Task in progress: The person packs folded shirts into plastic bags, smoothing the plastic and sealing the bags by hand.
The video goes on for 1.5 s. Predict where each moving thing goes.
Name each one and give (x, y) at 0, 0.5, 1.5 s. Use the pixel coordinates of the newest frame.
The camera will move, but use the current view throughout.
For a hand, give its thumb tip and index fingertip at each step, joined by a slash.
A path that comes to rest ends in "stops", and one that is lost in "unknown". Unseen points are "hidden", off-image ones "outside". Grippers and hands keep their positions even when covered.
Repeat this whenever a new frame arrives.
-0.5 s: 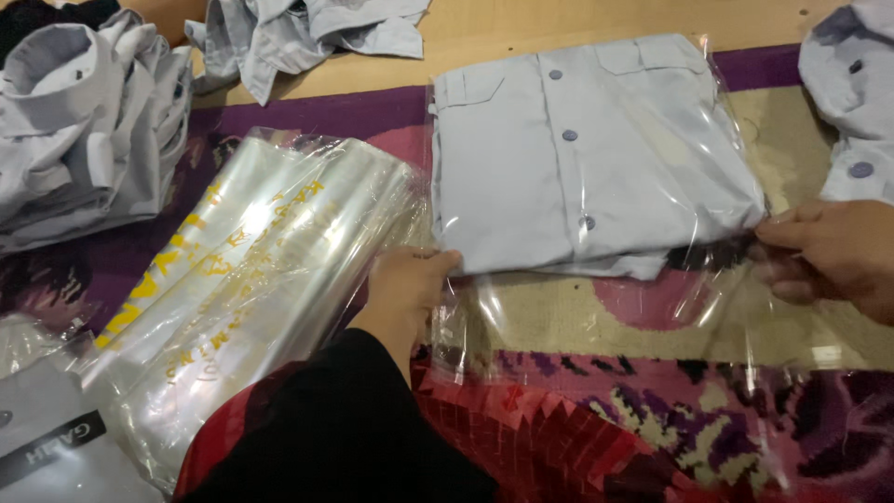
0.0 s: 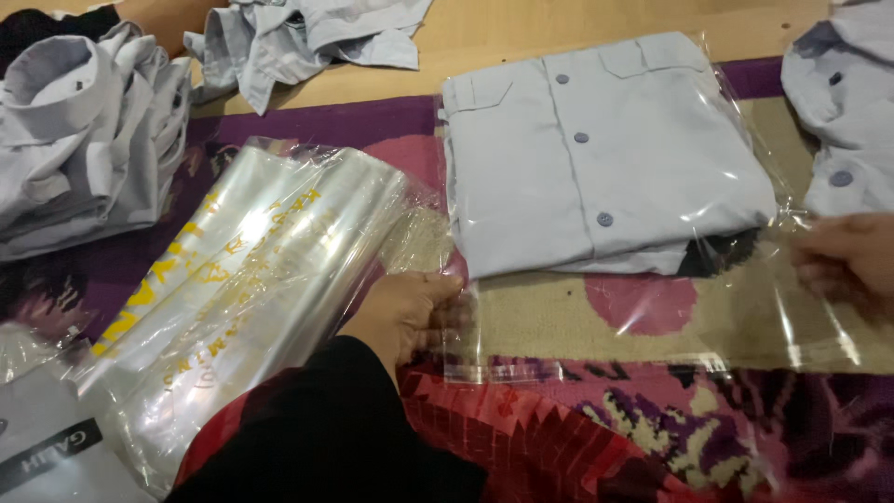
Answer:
left hand: (463, 275)/(461, 286) (456, 284)/(449, 289) (463, 332)/(455, 331)
right hand: (788, 232)/(806, 252) (801, 249)/(814, 261) (788, 290)/(823, 233)

